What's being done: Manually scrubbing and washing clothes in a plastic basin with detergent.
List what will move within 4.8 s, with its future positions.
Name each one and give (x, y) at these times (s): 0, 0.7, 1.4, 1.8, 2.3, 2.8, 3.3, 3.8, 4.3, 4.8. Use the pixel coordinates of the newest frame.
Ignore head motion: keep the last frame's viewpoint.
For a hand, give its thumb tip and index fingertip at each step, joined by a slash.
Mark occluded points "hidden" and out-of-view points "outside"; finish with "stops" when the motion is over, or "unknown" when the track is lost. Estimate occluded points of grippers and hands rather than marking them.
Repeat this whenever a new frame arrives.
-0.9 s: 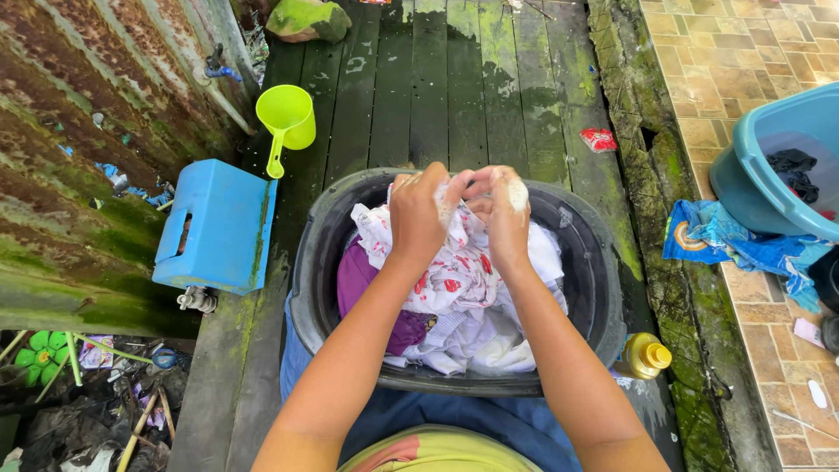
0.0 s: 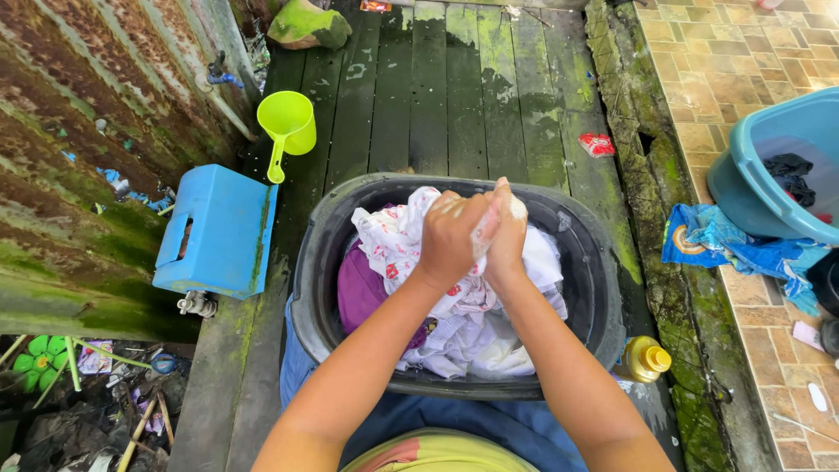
left hand: (496, 211)/(480, 218) (476, 190)/(460, 186) (488, 193)/(461, 214) (486, 197)/(466, 216) (494, 209)/(476, 223) (447, 171)/(433, 198) (488, 195)/(465, 215) (496, 213)/(474, 226) (460, 180)/(447, 190) (483, 196)/(463, 192)
right hand: (506, 185)/(497, 209) (496, 179)/(481, 210) (492, 176)/(482, 207) (493, 179)/(482, 213) (491, 183)/(480, 215) (461, 192)/(462, 216) (491, 178)/(489, 208) (484, 184)/(483, 216) (475, 192)/(477, 197) (511, 176)/(487, 188)

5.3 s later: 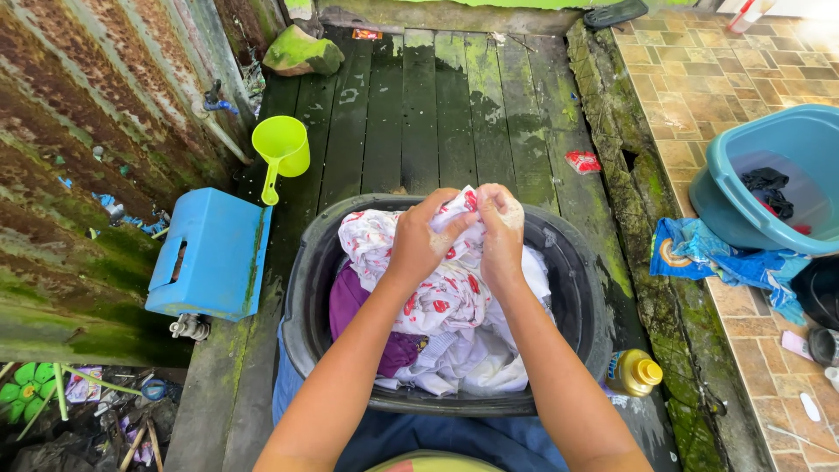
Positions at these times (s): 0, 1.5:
left hand: (473, 218)/(459, 198) (472, 215)/(451, 231)
right hand: (483, 192)/(479, 199) (471, 202)/(462, 230)

